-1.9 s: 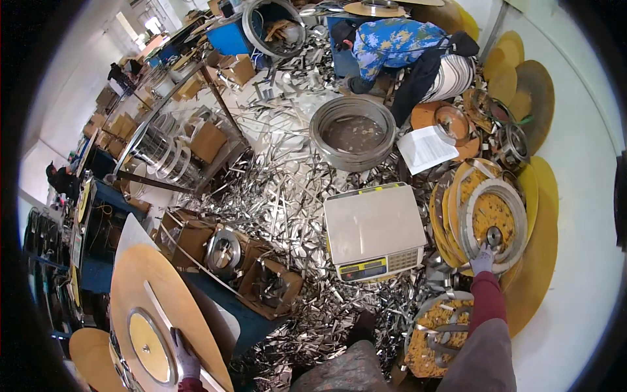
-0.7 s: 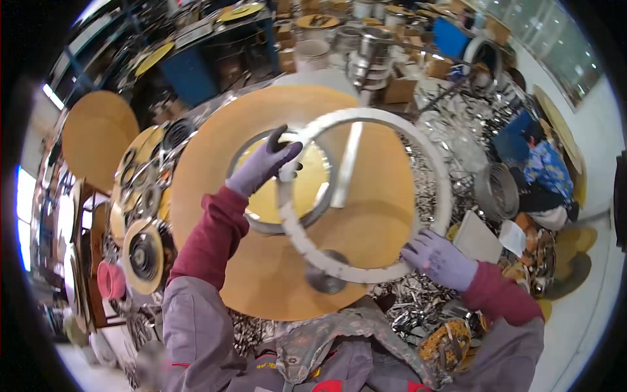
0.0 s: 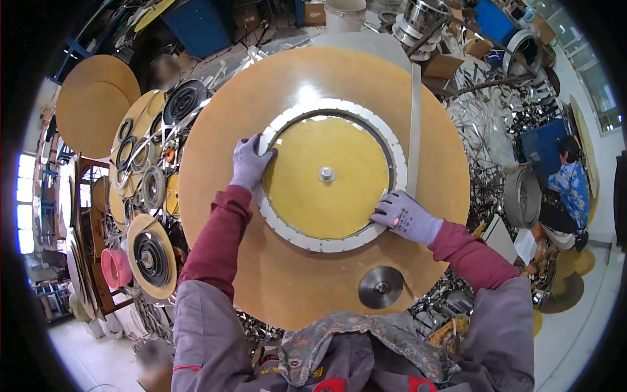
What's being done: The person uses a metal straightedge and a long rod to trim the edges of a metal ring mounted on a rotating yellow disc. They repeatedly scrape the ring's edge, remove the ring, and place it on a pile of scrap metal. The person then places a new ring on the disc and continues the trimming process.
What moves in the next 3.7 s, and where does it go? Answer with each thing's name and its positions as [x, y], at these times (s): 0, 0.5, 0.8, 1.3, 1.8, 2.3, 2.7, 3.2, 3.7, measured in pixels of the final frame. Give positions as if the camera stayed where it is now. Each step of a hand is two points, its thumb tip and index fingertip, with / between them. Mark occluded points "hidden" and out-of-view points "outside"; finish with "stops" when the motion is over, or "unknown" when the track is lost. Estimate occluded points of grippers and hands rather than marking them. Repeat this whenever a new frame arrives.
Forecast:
white notched ring: [329, 175] [326, 181] [326, 180] [329, 176] [336, 163] [336, 156] [334, 159] [331, 172] [330, 176]
metal straightedge: [414, 132] [414, 132] [420, 145] [423, 130] [426, 111] [405, 105] [403, 102] [432, 130] [437, 207]
left hand: [273, 153]/[261, 137] [271, 144]/[268, 121] [279, 134]/[278, 118] [276, 133]/[277, 117] [323, 121]/[332, 109] [335, 123]/[346, 111] [335, 124]/[344, 111] stops
right hand: [387, 224]/[377, 218] [416, 134]/[412, 114] [417, 103]/[441, 94] [455, 105]/[455, 109] [411, 101]/[412, 100] [389, 101]/[393, 98] [376, 105]/[381, 103] [417, 123]/[422, 124] [417, 203]/[426, 203]

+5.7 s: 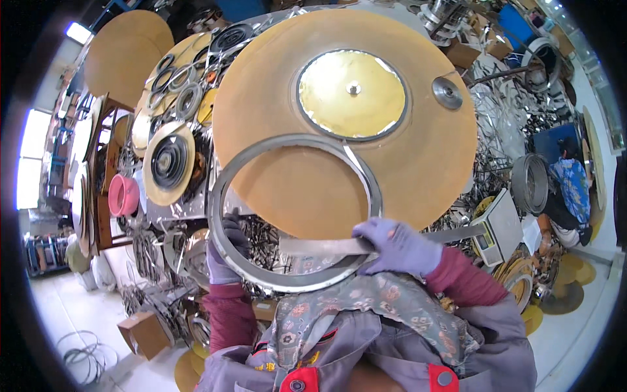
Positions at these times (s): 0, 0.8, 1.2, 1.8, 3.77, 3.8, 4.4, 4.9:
white notched ring: [296, 215] [307, 220] [414, 212] [505, 226] [513, 296] stops
wound metal strip ring: [296, 212] [314, 225] [431, 224] [515, 225] [507, 225] [505, 224] [514, 228] [542, 190]
metal straightedge: [387, 242] [441, 163] stops
left hand: [216, 221]/[233, 208] [240, 252]/[246, 236] [359, 226]/[377, 207] [363, 184]/[351, 165] [361, 175]/[343, 161] [361, 173]/[342, 160] [394, 182]/[390, 173] [363, 189]/[356, 173]
right hand: [363, 266]/[360, 235] [342, 304]/[325, 275] [441, 299]/[443, 284] [510, 243]/[515, 238] [483, 255]/[495, 247] [484, 249]/[495, 241] [510, 247]/[510, 240] [540, 206]/[542, 202]

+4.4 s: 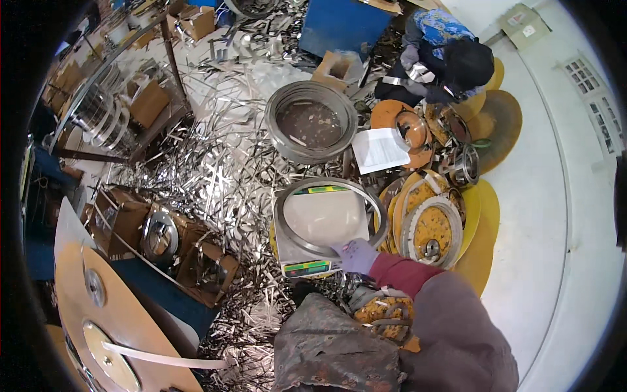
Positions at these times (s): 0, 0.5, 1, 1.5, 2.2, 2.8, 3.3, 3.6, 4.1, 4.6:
wound metal strip ring: [331, 218] [325, 119] [313, 119] stops
metal straightedge: [165, 360] [165, 360] [165, 360] [165, 360] [143, 352] hidden hidden hidden hidden [66, 310]
large tan turntable disc with yellow hub: [116, 338] [116, 338] [116, 338] [116, 338] [130, 352] [137, 353] [137, 343] [136, 336] stops
left hand: [172, 391]/[164, 390] outside/[165, 391] outside outside outside outside outside outside outside outside
right hand: [340, 262]/[334, 248] [333, 155]/[332, 144] [302, 158]/[306, 142] [315, 154]/[317, 130] [209, 360]/[194, 345] outside outside outside [72, 334]/[73, 330] [90, 299]/[84, 284]

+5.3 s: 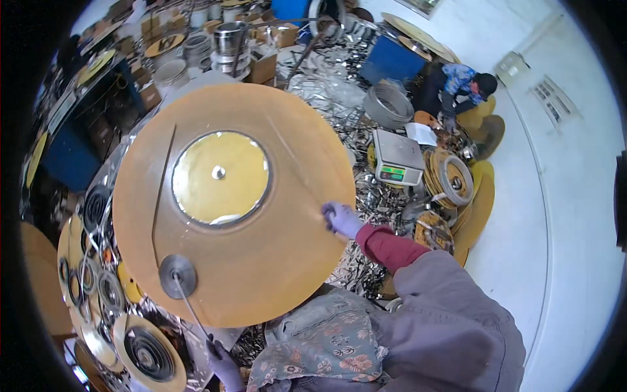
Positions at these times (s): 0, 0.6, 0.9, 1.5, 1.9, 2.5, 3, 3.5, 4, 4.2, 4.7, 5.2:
metal straightedge: [299, 167] [189, 229] [199, 227] [143, 308] [149, 183] [357, 164] [336, 73] [310, 105] [155, 119] [158, 102] [225, 56] [332, 124]
small flat silver coil: [177, 276] [165, 251] [177, 253] [212, 212] [203, 253] [184, 253] [173, 252] [177, 266] [188, 265] [203, 268] [191, 260] [160, 240]
long metal rod: [193, 314] [176, 291] [186, 299] [207, 299] [193, 285] [189, 284] [179, 294] [184, 306] [193, 309] [205, 308] [195, 301] [164, 286]
thin metal strip: hidden hidden hidden hidden [117, 254] hidden hidden [143, 237] [135, 247] [143, 239] [139, 236] [139, 236]
left hand: [215, 345]/[209, 338] [202, 333]/[194, 321] [211, 336]/[200, 322] [226, 314]/[209, 305] [219, 327]/[207, 317] [210, 323]/[200, 313] [195, 332]/[189, 322] [204, 341]/[199, 332] [218, 346]/[215, 344] [236, 344]/[233, 343] [221, 336]/[219, 332] [183, 318]/[186, 317]
right hand: [329, 215]/[323, 214] [265, 260]/[258, 257] [218, 227]/[212, 224] [128, 317]/[129, 317] [145, 179]/[144, 183] [390, 202]/[389, 201] [289, 97]/[290, 95] [287, 177]/[284, 177] [152, 196]/[151, 192] [149, 153]/[152, 150] [242, 87]/[242, 82] [345, 128]/[323, 116]

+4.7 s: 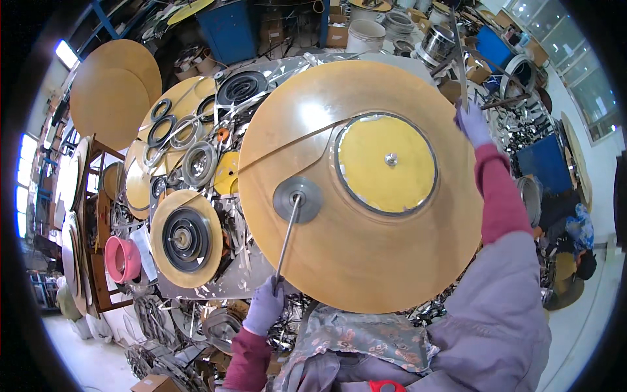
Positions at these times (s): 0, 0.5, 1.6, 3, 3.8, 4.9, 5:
metal straightedge: [460, 69] [507, 203] [432, 169] [428, 36] [472, 186] [386, 147] [380, 151]
small flat silver coil: [298, 199] [287, 167] [314, 187] [313, 176] [311, 171] [312, 182] [310, 179]
long metal rod: [286, 242] [267, 207] [295, 228] [300, 216] [289, 210] [291, 221] [290, 218]
left hand: [280, 286]/[280, 280] [260, 245]/[261, 245] [283, 269]/[280, 265] [290, 259]/[287, 257] [272, 253]/[271, 251] [275, 264]/[273, 261] [274, 260]/[272, 257]
right hand: [459, 107]/[460, 102] [510, 212]/[504, 190] [435, 211]/[442, 199] [389, 63]/[385, 60] [470, 171]/[475, 157] [420, 188]/[421, 169] [421, 190]/[419, 170]

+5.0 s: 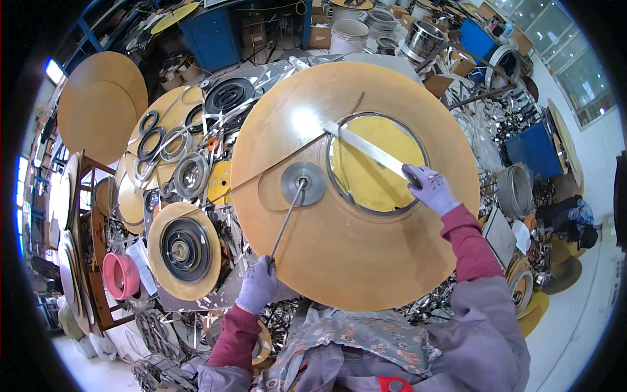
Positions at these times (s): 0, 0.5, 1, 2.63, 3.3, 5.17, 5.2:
metal straightedge: [370, 151] [400, 230] [462, 200] [531, 223] [538, 243] [475, 143] [437, 135]
small flat silver coil: [303, 183] [295, 177] [286, 178] [292, 181] [286, 180] [292, 196] [288, 199]
long metal rod: [285, 223] [274, 216] [260, 215] [270, 219] [262, 218] [274, 236] [272, 238]
left hand: [273, 266]/[271, 263] [260, 261]/[258, 257] [244, 254]/[244, 253] [257, 260]/[255, 259] [249, 260]/[249, 260] [262, 282]/[259, 283] [262, 282]/[260, 282]
right hand: [412, 187]/[410, 168] [458, 248]/[450, 236] [474, 259]/[469, 248] [497, 239]/[497, 237] [524, 234]/[524, 233] [460, 155]/[451, 150] [422, 143]/[411, 138]

